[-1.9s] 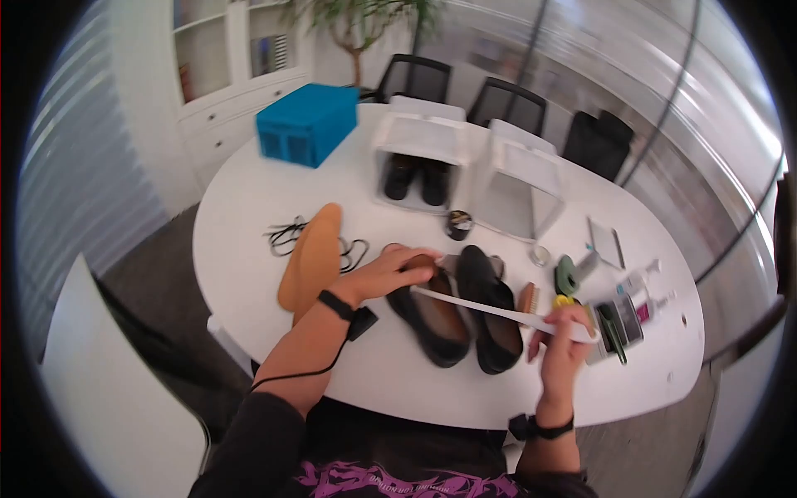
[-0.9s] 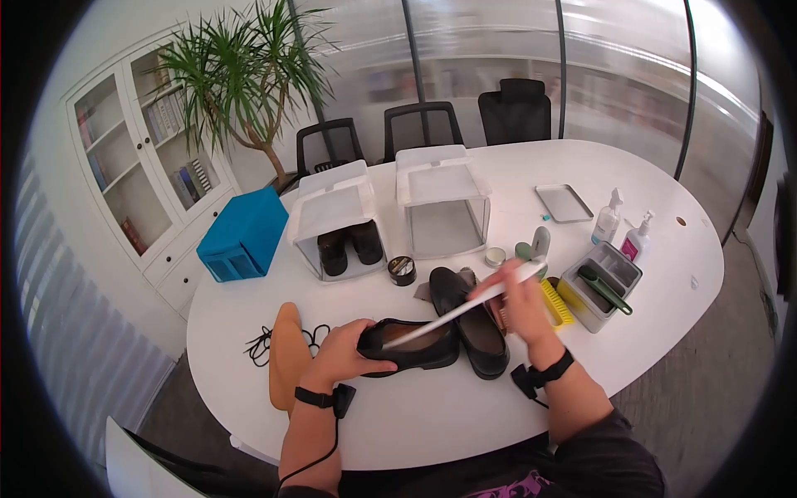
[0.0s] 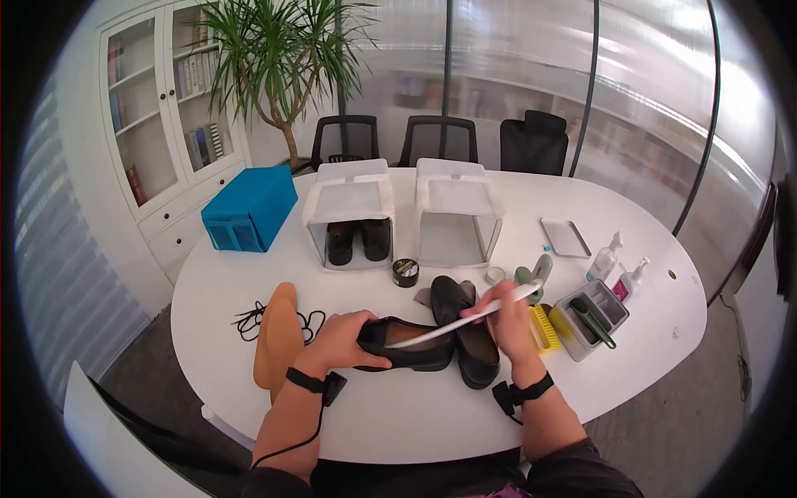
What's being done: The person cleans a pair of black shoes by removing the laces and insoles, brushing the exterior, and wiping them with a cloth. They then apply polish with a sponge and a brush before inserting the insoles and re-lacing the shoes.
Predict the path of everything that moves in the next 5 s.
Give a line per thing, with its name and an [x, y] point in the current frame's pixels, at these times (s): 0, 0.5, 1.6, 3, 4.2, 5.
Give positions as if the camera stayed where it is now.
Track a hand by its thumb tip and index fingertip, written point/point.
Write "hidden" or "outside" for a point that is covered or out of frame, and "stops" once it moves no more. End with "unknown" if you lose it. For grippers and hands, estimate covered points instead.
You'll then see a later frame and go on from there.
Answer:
long-handled white brush: [453, 325] [453, 321] [461, 320] [463, 310] [451, 323] [473, 323]
right hand: [511, 282]/[495, 296] [506, 285]/[492, 295] [533, 287]/[516, 295] [511, 287]/[497, 294] [494, 292]/[483, 301] [513, 285]/[502, 298]

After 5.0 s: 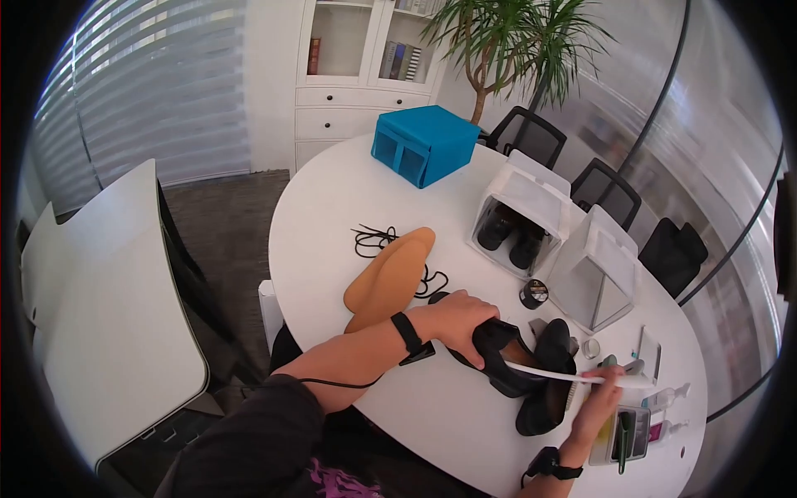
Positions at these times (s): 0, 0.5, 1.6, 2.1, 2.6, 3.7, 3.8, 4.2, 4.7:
long-handled white brush: [567, 377] [558, 367] [577, 381] [567, 373] [585, 383] [577, 379] [561, 364] [567, 376] [584, 384]
right hand: [617, 369]/[601, 374] [600, 365]/[593, 367] [635, 378]/[623, 369] [620, 374]/[606, 368] [629, 385]/[633, 375] [632, 380]/[614, 376] [603, 367]/[586, 368] [621, 369]/[602, 376] [639, 383]/[621, 390]

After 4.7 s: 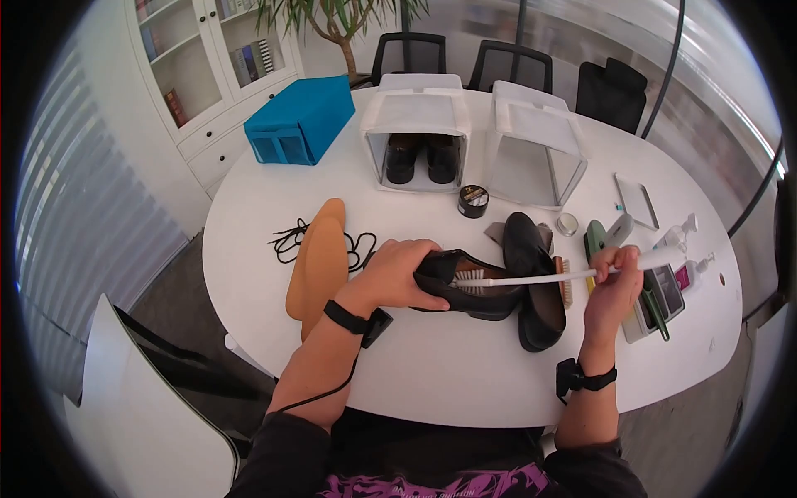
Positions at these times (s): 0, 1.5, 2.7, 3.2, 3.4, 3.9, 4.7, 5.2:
long-handled white brush: [567, 276] [541, 274] [638, 286] [660, 329] [653, 322] [618, 309] [546, 327] [530, 307]
black leather shoe: [453, 283] [452, 281] [441, 268] [429, 253] stops
black leather shoe: [533, 283] [533, 283] [533, 283] [533, 283] [533, 283] [533, 283] [503, 275] [497, 270]
left hand: [444, 307]/[438, 257] [443, 305]/[438, 257] [421, 276]/[440, 238] [429, 262]/[461, 247] [475, 298]/[511, 289] [504, 338]/[539, 308] [506, 334]/[507, 315] [505, 329]/[504, 310]
right hand: [633, 249]/[614, 265] [593, 246]/[575, 261] [712, 289]/[691, 292] [724, 318]/[700, 334] [698, 307]/[676, 326] [622, 347]/[612, 316] [563, 396]/[566, 359] [515, 336]/[517, 309]

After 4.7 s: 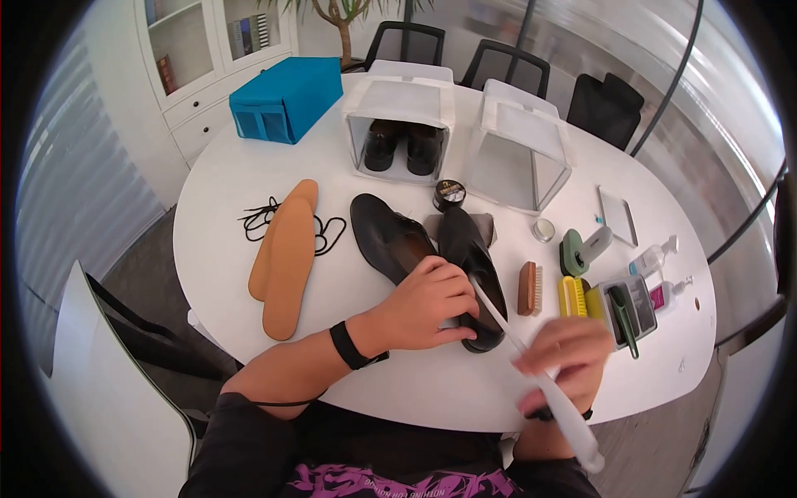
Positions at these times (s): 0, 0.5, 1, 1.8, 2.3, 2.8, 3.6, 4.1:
long-handled white brush: [511, 334] [496, 311] [512, 287] [534, 298] [528, 296] [536, 334] [540, 324] [530, 321]
right hand: [524, 407]/[529, 369] [477, 339]/[482, 311] [550, 304]/[531, 304] [604, 342]/[576, 339] [577, 319]/[558, 325] [623, 440]/[593, 394] [653, 358]/[587, 359] [592, 320]/[568, 342]

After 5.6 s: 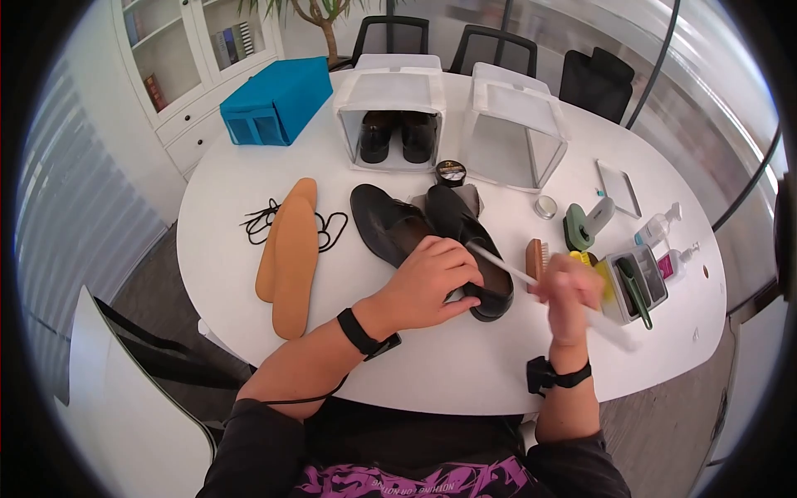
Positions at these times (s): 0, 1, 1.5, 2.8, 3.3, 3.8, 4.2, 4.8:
long-handled white brush: [530, 281] [540, 264] [544, 270] [587, 291] [574, 290] [608, 265] [554, 237] [534, 238]
black leather shoe: [471, 249] [477, 251] [483, 254] [510, 252] [512, 254] [511, 253] [503, 253] [490, 249]
right hand: [574, 266]/[561, 298] [570, 237]/[551, 275] [578, 246]/[555, 279] [617, 263]/[588, 301] [611, 265]/[583, 301] [657, 257]/[616, 274] [546, 239]/[542, 231] [509, 287]/[512, 275]

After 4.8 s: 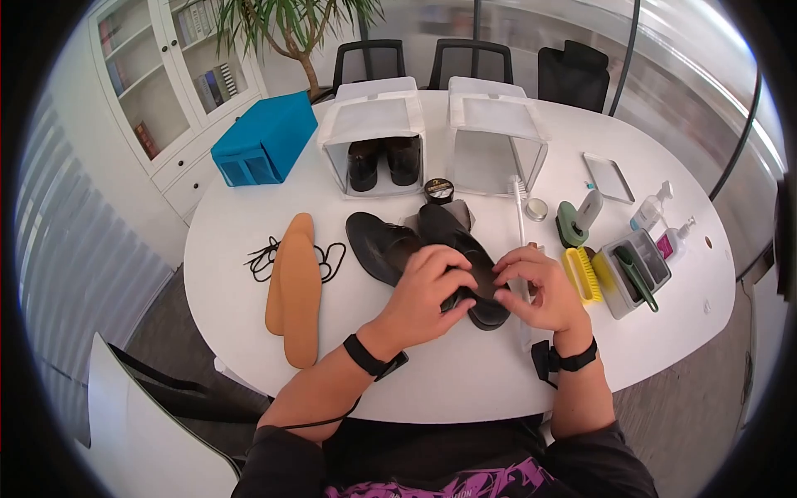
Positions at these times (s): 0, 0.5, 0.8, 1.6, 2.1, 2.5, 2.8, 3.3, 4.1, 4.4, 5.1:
black leather shoe: [389, 251] [398, 254] [407, 260] [406, 279] stops
black leather shoe: [466, 264] [463, 259] [464, 265] [435, 284] [435, 284] [435, 284] [435, 284] [435, 284] [459, 256] [459, 262] [432, 258]
tan insole with blue underside: [300, 295] [300, 295] [300, 295] [311, 286] [360, 248] [461, 274] [503, 293] [565, 286] [482, 297] [486, 301] [480, 294]
left hand: [469, 300]/[468, 286] [453, 308]/[439, 299] [432, 316]/[423, 312] [318, 268]/[293, 245] [298, 200]/[315, 201] [392, 229]/[404, 219] [434, 262]/[436, 245] [439, 277]/[446, 259] [430, 285]/[451, 250] stops
right hand: [504, 294]/[505, 282] [484, 320]/[498, 303] [475, 325]/[489, 310] [487, 294]/[494, 297] [486, 295]/[494, 291] [467, 337]/[492, 251] [471, 333]/[501, 254] [525, 278]/[544, 250] [460, 296]/[484, 283] [467, 291]/[477, 281] [515, 324]/[497, 302]

